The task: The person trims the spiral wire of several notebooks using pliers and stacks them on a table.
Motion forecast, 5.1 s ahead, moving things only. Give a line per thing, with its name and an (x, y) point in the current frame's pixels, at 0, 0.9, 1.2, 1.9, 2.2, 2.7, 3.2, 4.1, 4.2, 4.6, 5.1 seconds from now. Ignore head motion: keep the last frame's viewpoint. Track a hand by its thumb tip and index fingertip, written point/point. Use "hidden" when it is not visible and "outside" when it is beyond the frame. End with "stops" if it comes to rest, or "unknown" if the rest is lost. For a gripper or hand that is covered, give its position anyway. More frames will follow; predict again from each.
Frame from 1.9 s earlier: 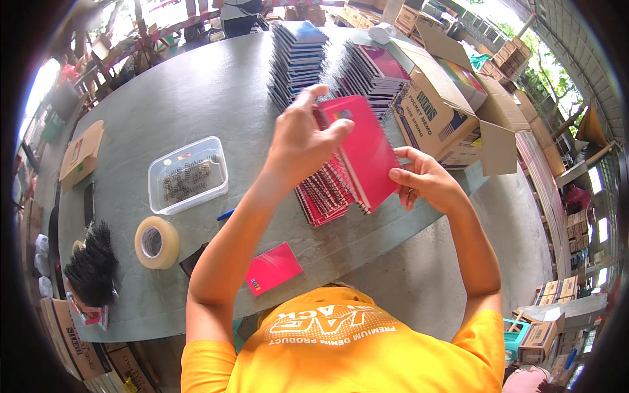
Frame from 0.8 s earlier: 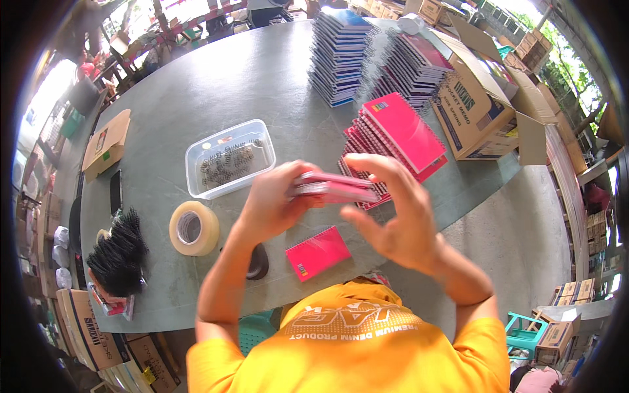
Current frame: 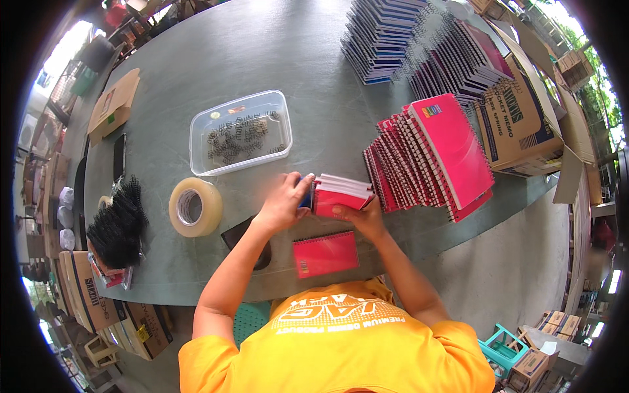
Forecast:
small bunch of red spiral notebooks: (341, 196) (347, 214) (345, 213) (335, 206) (329, 189) (300, 215) (304, 175) (322, 196) (318, 199) (262, 49) (264, 64)
blue-handled cutting pliers: (308, 196) (297, 216) (296, 200) (290, 194) (262, 184) (274, 203) (242, 207) (273, 202) (274, 197) (201, 215) (178, 250)
left hand: (299, 210)/(306, 177) (294, 212)/(306, 223) (293, 214)/(283, 197) (292, 208)/(275, 199) (268, 201)/(268, 202) (293, 233)/(281, 199) (273, 211)/(251, 185) (315, 223)/(284, 195) (313, 214)/(286, 192) (215, 208)/(206, 202) (185, 238)/(180, 231)
right hand: (332, 211)/(335, 193) (353, 205)/(333, 193) (351, 204)/(330, 194) (337, 201)/(324, 196) (339, 177)/(320, 183) (309, 234)/(309, 208) (299, 202)/(300, 169) (327, 210)/(310, 184) (329, 203)/(307, 185) (272, 41)/(274, 45) (259, 56)/(272, 46)

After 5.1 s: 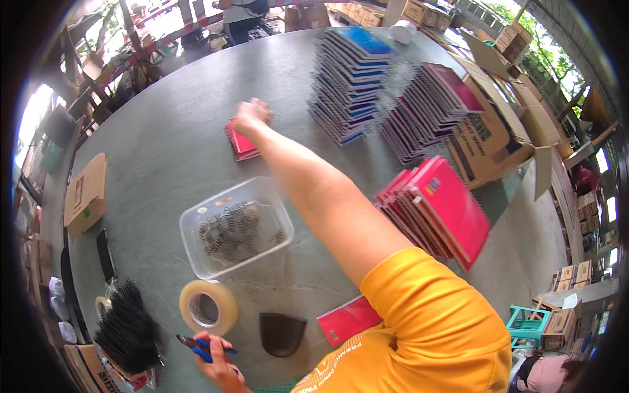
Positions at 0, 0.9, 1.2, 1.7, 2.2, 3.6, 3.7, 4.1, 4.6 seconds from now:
single red spiral notebook: (349, 319) (349, 319) (344, 317) (368, 297) (317, 318) (327, 320) (330, 322) (362, 301) (345, 299)
blue-handled cutting pliers: (203, 348) (303, 304) (287, 323) (312, 313) (262, 315) (268, 312) (267, 312) (273, 316) (281, 318)
left hand: (212, 340)/(203, 333) (320, 310)/(312, 304) (309, 328)/(295, 322) (332, 317)/(328, 313) (299, 318)/(282, 311) (307, 314)/(287, 308) (307, 314)/(286, 308) (299, 313)/(292, 310) (317, 316)/(300, 315)
right hand: (233, 129)/(244, 115) (354, 331)/(344, 308) (338, 315)/(335, 302) (355, 268)/(352, 287) (324, 305)/(314, 290) (321, 305)/(319, 303) (319, 304)/(316, 300) (348, 258)/(340, 283) (380, 242)/(347, 264)

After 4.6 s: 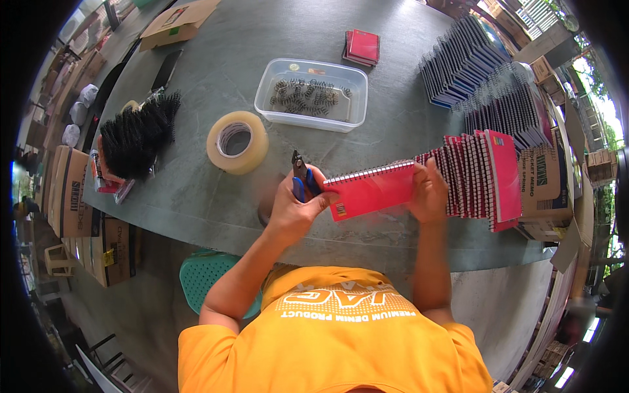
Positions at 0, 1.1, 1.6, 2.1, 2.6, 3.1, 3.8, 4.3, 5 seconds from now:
small bunch of red spiral notebooks: (362, 47) (362, 47) (362, 47) (362, 47) (362, 47) (362, 47) (362, 47) (362, 47) (354, 59)
single red spiral notebook: (371, 191) (360, 205) (356, 209) (356, 176) (352, 207) (353, 191) (381, 185) (371, 126) (357, 58)
blue-handled cutting pliers: (302, 177) (332, 206) (335, 191) (327, 207) (311, 170) (330, 196) (339, 208) (337, 224) (337, 224)
left hand: (333, 196)/(320, 185) (332, 203)/(338, 210) (336, 203)/(326, 187) (340, 220)/(330, 194) (330, 187)/(324, 174) (337, 192)/(342, 196) (345, 220)/(339, 198) (356, 126)/(355, 120) (348, 52)/(343, 50)
right hand: (428, 160)/(389, 165) (352, 182)/(353, 169) (348, 182)/(350, 170) (379, 154)/(376, 148) (351, 191)/(361, 161) (354, 176)/(356, 162) (393, 164)/(400, 148) (380, 143)/(388, 128) (357, 61)/(363, 63)

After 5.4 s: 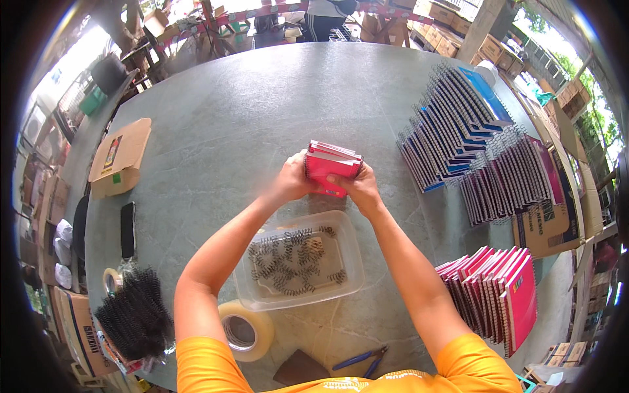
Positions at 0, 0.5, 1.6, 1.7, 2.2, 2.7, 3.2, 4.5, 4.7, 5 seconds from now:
small bunch of red spiral notebooks: (332, 167) (339, 163) (345, 180) (345, 180) (345, 180) (345, 180) (345, 180) (345, 180) (345, 180) hidden
blue-handled cutting pliers: (366, 360) (366, 360) (366, 360) (366, 360) (367, 336) (408, 306) (390, 307) (419, 311) (425, 287) (417, 312)
left hand: (325, 189)/(320, 154) (326, 182)/(323, 168) (350, 366)/(347, 332) (353, 376)/(348, 339) (352, 351)/(356, 327) (407, 295)/(409, 305) (415, 304)/(409, 289) (421, 293)/(424, 305) (425, 299)/(415, 297) (419, 292)/(422, 306)
right hand: (327, 178)/(335, 155) (332, 172)/(339, 155) (366, 339)/(366, 325) (365, 361)/(363, 349) (491, 288)/(495, 253) (501, 288)/(497, 253) (500, 291)/(499, 257) (506, 291)/(502, 254) stops

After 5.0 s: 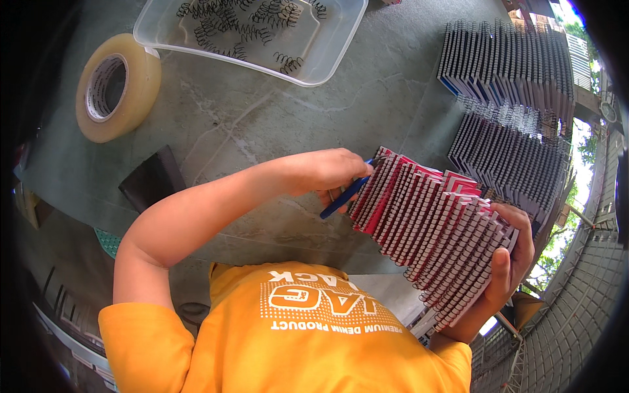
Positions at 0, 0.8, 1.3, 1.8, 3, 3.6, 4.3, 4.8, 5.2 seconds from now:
blue-handled cutting pliers: (349, 193) (359, 187) (385, 168) (366, 195) (368, 196) (376, 196) (379, 207) (379, 204) (388, 186)
left hand: (369, 169)/(359, 190) (380, 169)/(366, 188) (380, 178)/(363, 168) (384, 175)/(372, 198) (392, 181)/(373, 201) (395, 176)/(382, 199) (400, 183)/(385, 212) (399, 186)/(384, 213) (393, 197)/(372, 193)

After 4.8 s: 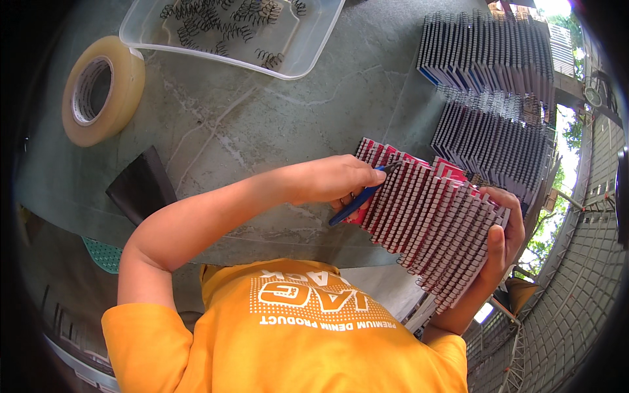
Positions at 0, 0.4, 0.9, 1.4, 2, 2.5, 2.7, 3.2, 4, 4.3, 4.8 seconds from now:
blue-handled cutting pliers: (364, 193) (372, 175) (369, 190) (378, 196) (375, 192) (394, 178) (388, 178) (393, 175) (408, 165) (390, 204) (393, 205)
left hand: (383, 174)/(370, 201) (378, 185)/(356, 184) (391, 173)/(371, 187) (394, 174)/(381, 203) (386, 165)/(391, 208) (394, 187)/(369, 183) (393, 189)/(368, 195) (389, 185)/(373, 164) (402, 174)/(380, 157) (409, 191)/(386, 217) (415, 192)/(389, 216)

